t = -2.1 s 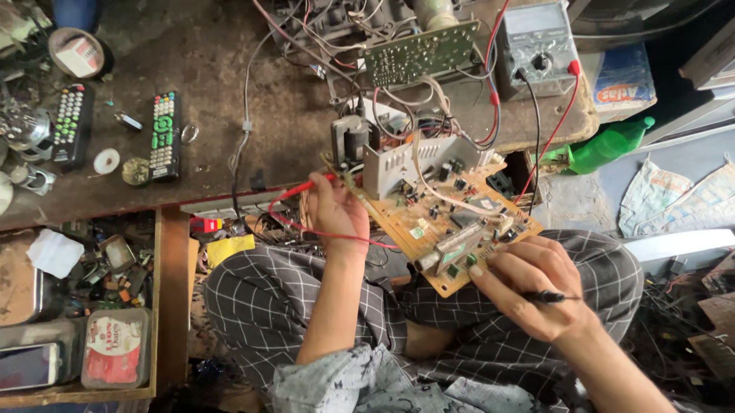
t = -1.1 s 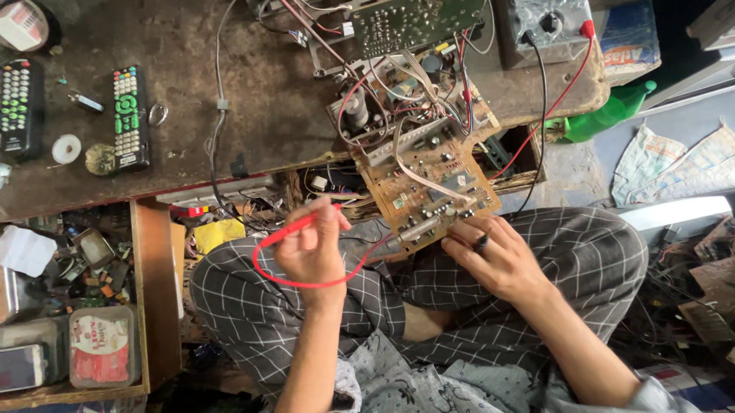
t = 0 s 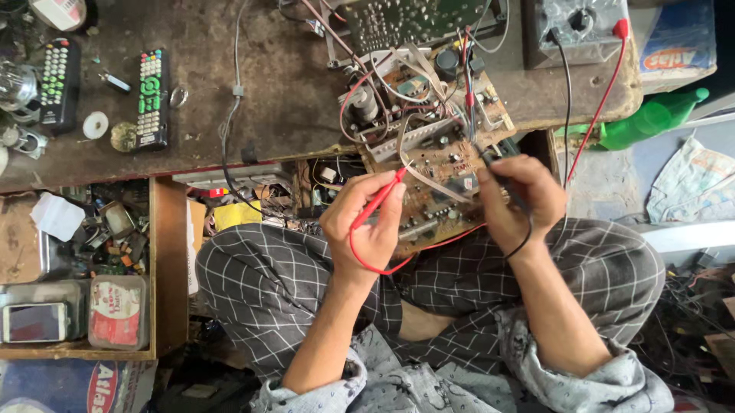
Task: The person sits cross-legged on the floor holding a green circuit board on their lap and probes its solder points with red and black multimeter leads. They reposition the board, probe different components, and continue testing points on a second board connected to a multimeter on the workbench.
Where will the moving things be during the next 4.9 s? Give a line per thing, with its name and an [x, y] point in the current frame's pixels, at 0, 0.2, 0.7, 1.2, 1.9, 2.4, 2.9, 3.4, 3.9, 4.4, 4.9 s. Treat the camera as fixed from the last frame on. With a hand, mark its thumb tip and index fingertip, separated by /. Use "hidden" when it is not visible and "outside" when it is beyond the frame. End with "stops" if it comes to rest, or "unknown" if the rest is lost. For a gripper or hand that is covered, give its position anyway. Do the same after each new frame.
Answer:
red multimeter probe: [380, 196] [395, 185] [405, 183] [404, 179] [399, 177] [400, 174] [399, 175] [396, 179] stops
black multimeter probe: [500, 181] [480, 191] [469, 195] [456, 197] [439, 187] [440, 182] [441, 184] [441, 187] [443, 190] [441, 184] [438, 182]
left hand: [400, 187]/[391, 173] [405, 180]/[399, 169] [417, 179]/[410, 168] [415, 175]/[407, 164] [404, 174]/[400, 161] [405, 175]/[399, 161] [406, 175]/[400, 165] stops
right hand: [487, 168]/[502, 167] [475, 185]/[481, 177] [464, 193]/[468, 188] [450, 193]/[449, 180] [435, 188]/[432, 170] [438, 183]/[438, 166] [440, 186]/[439, 168] [441, 188]/[439, 173] [440, 189]/[438, 172] [439, 187]/[437, 169] [435, 184]/[432, 167]

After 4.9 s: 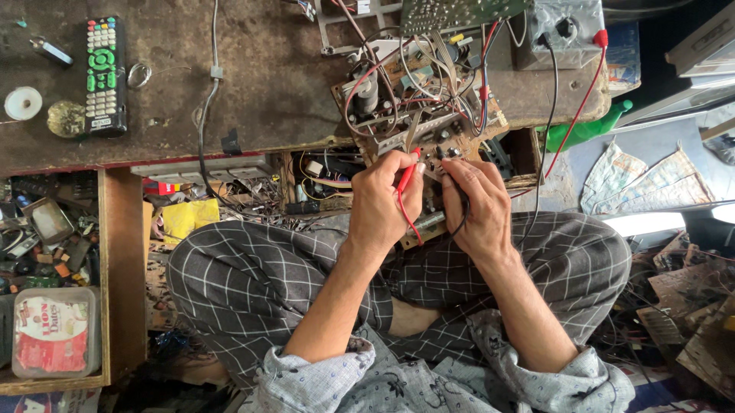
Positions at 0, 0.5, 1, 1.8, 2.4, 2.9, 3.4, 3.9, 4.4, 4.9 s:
red multimeter probe: [408, 173] [408, 174] [411, 174] [459, 162] [448, 154] [458, 160] [454, 159] [456, 154] stops
black multimeter probe: [450, 176] [452, 177] [453, 174] [593, 147] [609, 164] [534, 167] [533, 172] stops
left hand: [421, 166]/[414, 163] [422, 167]/[414, 165] [424, 166]/[416, 161] [460, 171]/[452, 155] [468, 150]/[458, 146] [473, 157]/[464, 151] [466, 158]/[460, 149] [469, 152]/[461, 144] stops
right hand: [447, 178]/[446, 160] [445, 177]/[445, 160] [449, 178]/[450, 159] [606, 155]/[604, 146] [600, 156]/[608, 148] [524, 157]/[521, 154] [524, 164]/[520, 159] [526, 167]/[520, 162] [524, 165]/[519, 160] [517, 167]/[515, 162]

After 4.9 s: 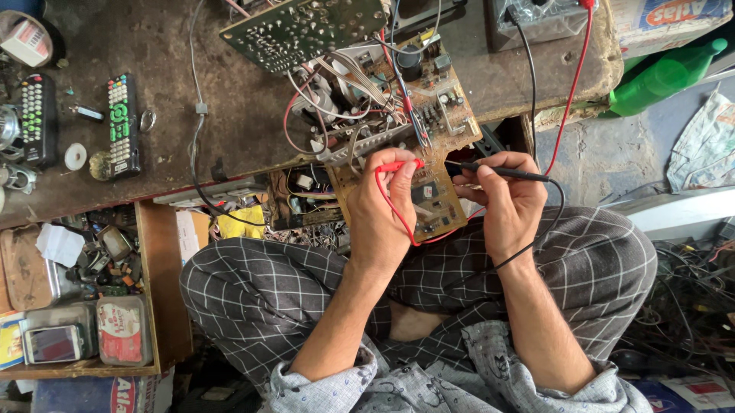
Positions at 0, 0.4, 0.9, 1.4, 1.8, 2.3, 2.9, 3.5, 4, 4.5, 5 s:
red multimeter probe: [399, 166] [404, 168] [405, 168] [403, 167] [402, 167] [411, 167] [410, 166] [408, 167] [407, 167] [393, 178] [393, 181]
black multimeter probe: [504, 172] [503, 173] [494, 177] [488, 180] [490, 178] [498, 178] [489, 183] [474, 192] [474, 189] [502, 179] [492, 179]
left hand: [410, 162]/[407, 156] [418, 167]/[410, 157] [417, 167]/[409, 157] [416, 165]/[409, 157] [415, 166]/[409, 157] [426, 166]/[420, 155] [423, 164]/[417, 155] [421, 164]/[416, 156] [421, 165]/[417, 157] [404, 178]/[402, 163] [403, 182]/[398, 169]
right hand: [489, 168]/[488, 162] [481, 170]/[483, 164] [470, 172]/[471, 165] [464, 175]/[464, 169] [467, 175]/[468, 169] [477, 173]/[478, 167] [466, 179]/[467, 171] [456, 184]/[457, 173] [454, 182]/[456, 172] [485, 169]/[489, 158] [484, 168]/[485, 156]

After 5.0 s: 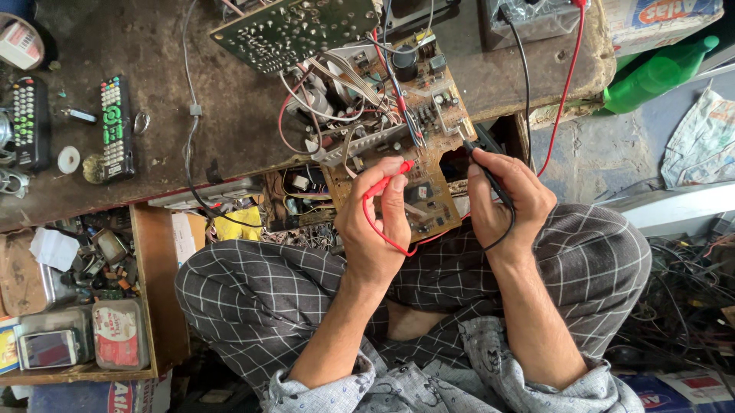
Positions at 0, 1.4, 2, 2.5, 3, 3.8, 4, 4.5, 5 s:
red multimeter probe: [389, 179] [393, 197] [391, 196] [390, 196] [390, 196] [389, 196] [388, 197] [454, 147] [454, 122]
black multimeter probe: [488, 176] [497, 163] [495, 164] [491, 163] [489, 162] [518, 156] [520, 160] [526, 156] [529, 152]
left hand: [399, 179]/[393, 166] [399, 196]/[394, 184] [398, 195]/[394, 184] [399, 196]/[394, 184] [401, 196]/[394, 184] [394, 198]/[392, 185] [395, 199]/[391, 184] [466, 149]/[461, 133] [462, 125]/[457, 109]
right hand: [480, 165]/[481, 153] [478, 152]/[493, 146] [477, 152]/[489, 149] [476, 153]/[488, 147] [473, 150]/[483, 146] [506, 150]/[515, 142] [507, 152]/[515, 144] [516, 150]/[521, 141] [520, 147]/[522, 137]

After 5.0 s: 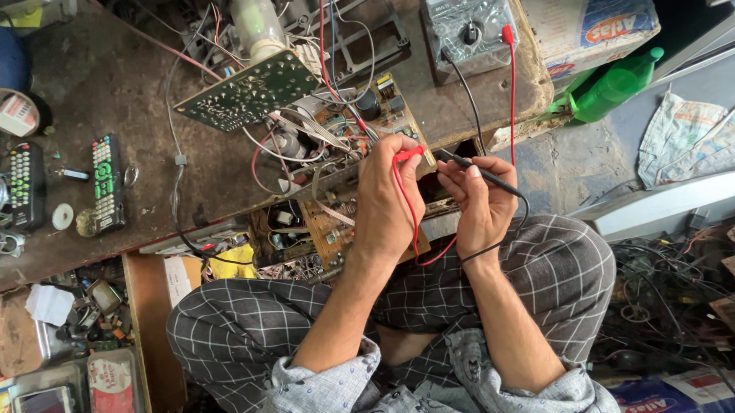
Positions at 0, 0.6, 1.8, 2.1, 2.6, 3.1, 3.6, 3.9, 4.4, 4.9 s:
red multimeter probe: [408, 155] [404, 156] [411, 178] stops
black multimeter probe: [485, 173] [484, 168] [482, 175] [486, 169] [479, 164] [468, 169] [463, 171] [464, 171] [493, 173] [489, 173]
left hand: [416, 157]/[408, 144] [414, 156]/[406, 145] [415, 183]/[408, 179] [415, 183]/[410, 180] [414, 185]/[410, 182] [414, 188]/[410, 183] [414, 189]/[410, 184] [414, 189]/[410, 183] [416, 186]/[401, 184] [417, 185]/[404, 181]
right hand: [476, 169]/[477, 160] [471, 164]/[476, 153] [465, 171]/[482, 162] [465, 167]/[484, 158] [454, 165]/[474, 152] [446, 169]/[464, 158] [445, 172]/[459, 160] [446, 170]/[460, 159] [475, 170]/[490, 162] [470, 171]/[485, 164]

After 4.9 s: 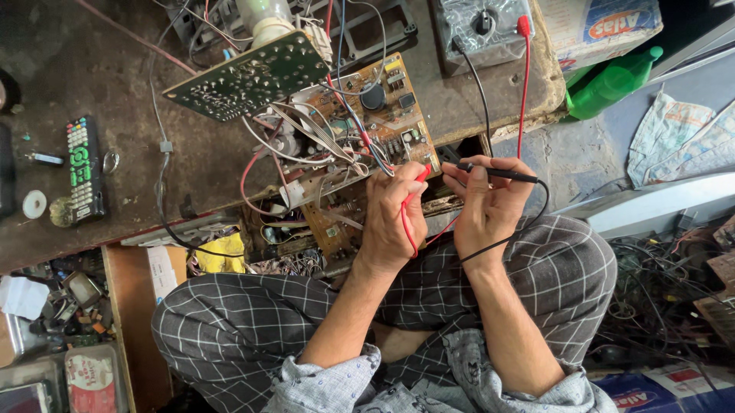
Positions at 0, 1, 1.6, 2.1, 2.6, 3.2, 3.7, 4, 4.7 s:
black multimeter probe: [498, 172] [489, 167] [487, 166] [510, 172] [507, 174] [491, 176] [486, 178] [477, 183] [476, 184]
right hand: [478, 169]/[494, 163] [467, 164]/[481, 158] [464, 163]/[481, 159] [490, 165]/[509, 160] [488, 168]/[507, 162] [469, 171]/[485, 167] [464, 173]/[482, 166] [455, 179]/[474, 171] [454, 179]/[471, 171]

